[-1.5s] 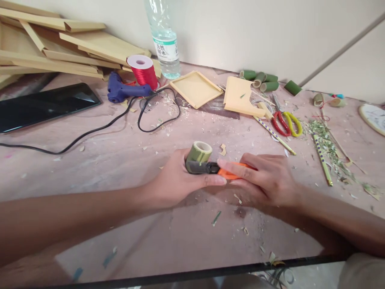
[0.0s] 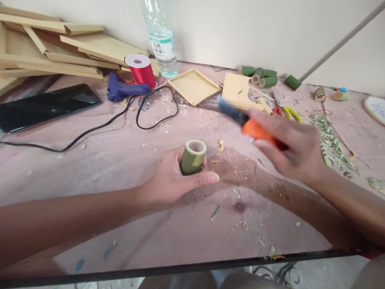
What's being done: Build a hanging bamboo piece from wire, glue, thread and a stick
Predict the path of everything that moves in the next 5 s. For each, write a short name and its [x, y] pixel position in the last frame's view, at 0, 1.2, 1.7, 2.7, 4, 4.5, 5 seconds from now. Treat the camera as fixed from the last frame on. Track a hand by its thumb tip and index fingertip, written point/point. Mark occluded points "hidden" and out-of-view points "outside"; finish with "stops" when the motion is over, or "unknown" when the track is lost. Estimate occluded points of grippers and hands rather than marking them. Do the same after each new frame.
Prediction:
short green bamboo tube: [193, 158] [193, 153] [195, 157] [194, 157] [180, 149] [171, 150] [172, 151]
orange utility knife: [251, 128] [245, 137] [219, 171] [218, 170] [207, 163] [197, 167] [197, 167]
left hand: [219, 179]/[200, 175] [211, 164]/[204, 162] [217, 179]/[208, 163] [219, 176]/[207, 172] [203, 170]/[193, 161] [198, 184]/[184, 167] [200, 182]/[188, 168]
right hand: [254, 139]/[249, 110] [253, 146]/[240, 119] [231, 180]/[211, 160] [233, 175]/[213, 159] [218, 172]/[199, 149] [209, 177]/[190, 157] [208, 175]/[190, 155]

